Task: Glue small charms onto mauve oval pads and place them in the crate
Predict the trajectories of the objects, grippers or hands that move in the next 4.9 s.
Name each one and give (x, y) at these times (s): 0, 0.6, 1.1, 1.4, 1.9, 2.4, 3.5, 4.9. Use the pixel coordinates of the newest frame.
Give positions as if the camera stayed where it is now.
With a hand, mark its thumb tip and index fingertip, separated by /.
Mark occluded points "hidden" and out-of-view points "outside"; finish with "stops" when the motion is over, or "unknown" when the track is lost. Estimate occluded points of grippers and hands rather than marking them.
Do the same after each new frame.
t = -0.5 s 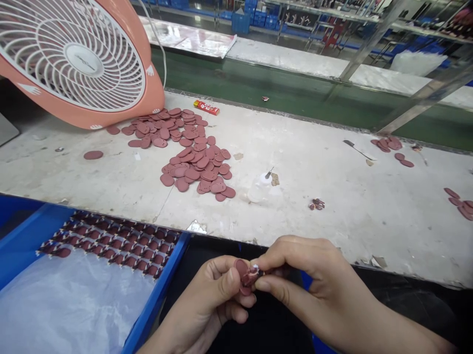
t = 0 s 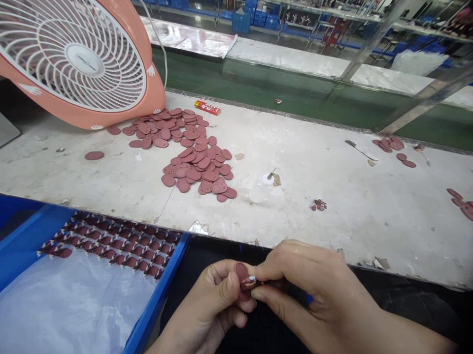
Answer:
mauve oval pad with small charm: (245, 281) (243, 286) (247, 285) (250, 285) (249, 284) (246, 281) (236, 265) (62, 264)
left hand: (240, 273)/(250, 284) (240, 283)/(251, 288) (244, 280)/(251, 289) (249, 277)/(256, 286) (248, 276)/(255, 284) (245, 273)/(251, 284) (222, 258)/(243, 264) (66, 263)/(58, 268)
right hand: (261, 288)/(252, 295) (260, 293)/(256, 306) (262, 292)/(258, 303) (265, 290)/(258, 300) (264, 290)/(259, 301) (259, 289)/(252, 298) (248, 276)/(237, 263) (281, 240)/(280, 237)

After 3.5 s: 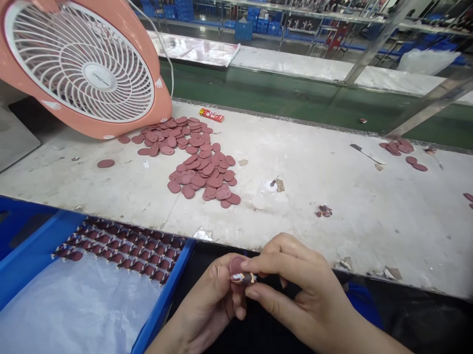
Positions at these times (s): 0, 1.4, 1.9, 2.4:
mauve oval pad with small charm: (239, 273) (74, 267) (80, 265) (74, 258)
left hand: (226, 265)/(247, 272) (78, 266)/(70, 270) (86, 264)/(76, 265) unknown
right hand: (252, 284)/(240, 272) (286, 247)/(285, 243) (282, 246)/(272, 241) unknown

